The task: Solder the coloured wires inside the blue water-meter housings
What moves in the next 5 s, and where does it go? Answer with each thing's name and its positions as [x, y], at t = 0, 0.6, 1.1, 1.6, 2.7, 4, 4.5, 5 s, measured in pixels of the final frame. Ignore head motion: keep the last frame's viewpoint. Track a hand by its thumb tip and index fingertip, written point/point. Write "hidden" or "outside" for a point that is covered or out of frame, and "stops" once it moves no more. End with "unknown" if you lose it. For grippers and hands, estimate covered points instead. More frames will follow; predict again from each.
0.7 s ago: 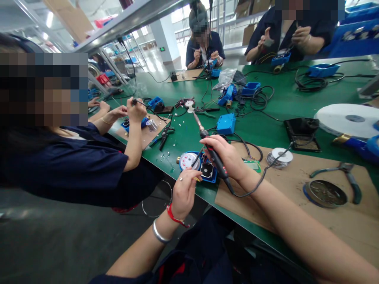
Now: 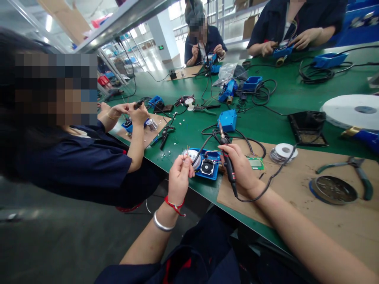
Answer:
black and red soldering iron: [229, 164] [228, 164] [229, 165] [230, 166] [229, 166] [359, 219] [339, 236] [339, 231]
left hand: [188, 158]/[192, 163] [196, 159]/[199, 160] [203, 198]/[200, 170] [207, 171]/[212, 168] [194, 158]/[196, 154] [198, 160]/[193, 159] stops
right hand: [223, 158]/[218, 146] [224, 161]/[218, 150] [225, 161]/[219, 150] [225, 161]/[219, 151] [225, 162]/[218, 152] [313, 199]/[306, 191] [290, 214]/[286, 208] [294, 214]/[290, 206]

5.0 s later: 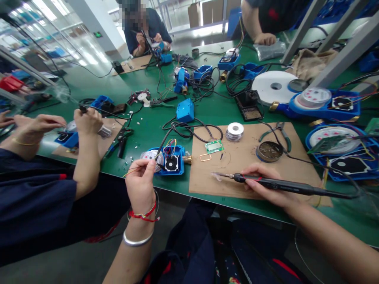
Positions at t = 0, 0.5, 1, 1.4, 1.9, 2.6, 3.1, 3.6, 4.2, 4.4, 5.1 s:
black and red soldering iron: [274, 184] [190, 145] [189, 149] [195, 146] [192, 153] [186, 153] [188, 154] [190, 154] [194, 152] [199, 156] [211, 155]
left hand: [155, 160]/[152, 162] [154, 161]/[153, 166] [155, 164]/[155, 170] [154, 165]/[153, 170] [159, 168]/[158, 173] [160, 168]/[159, 173] [168, 155]/[167, 157] [167, 158]/[170, 157] [149, 168]/[152, 163] [149, 167]/[151, 163] [158, 166]/[156, 171]
right hand: [246, 181]/[243, 176] [167, 144]/[162, 132] [181, 146]/[174, 136] [177, 147]/[171, 130] [175, 153]/[166, 137] [170, 154]/[158, 139] [176, 150]/[167, 138] [177, 150]/[168, 138] [176, 149]/[165, 134] [178, 151]/[167, 131] [187, 155]/[188, 139]

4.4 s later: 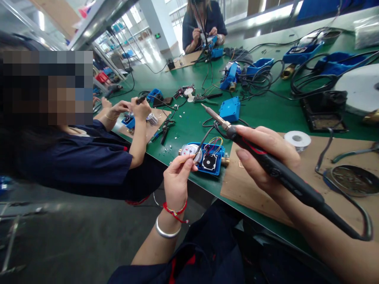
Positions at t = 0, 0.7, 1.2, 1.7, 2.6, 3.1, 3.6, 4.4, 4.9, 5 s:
black and red soldering iron: [269, 165] [288, 167] [265, 175] [255, 178] [257, 177] [265, 173] [277, 169] [285, 169] [290, 169] [293, 169]
left hand: [193, 160]/[194, 156] [199, 160]/[196, 165] [203, 164]/[200, 168] [203, 163]/[201, 167] [203, 163]/[201, 167] [203, 163]/[201, 167] [202, 164]/[200, 167] [185, 163]/[186, 160] [188, 167]/[190, 163] [195, 173]/[196, 166]
right hand: [236, 153]/[235, 129] [246, 159]/[254, 142] [237, 168]/[239, 169] [226, 171]/[229, 170] [225, 167]/[228, 167] [234, 164]/[238, 165] [246, 163]/[247, 156] unknown

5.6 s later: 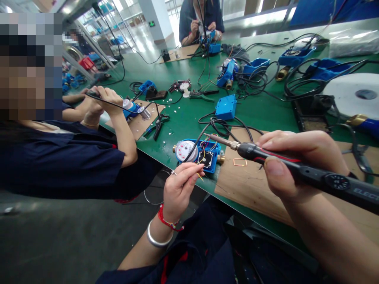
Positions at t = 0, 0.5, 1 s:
black and red soldering iron: [297, 170] [301, 170] [284, 177]
left hand: [196, 176]/[204, 166] [195, 163]/[198, 156] [198, 162]/[198, 163]
right hand: [256, 162]/[261, 151] [260, 163]/[266, 150] [250, 169]/[251, 163]

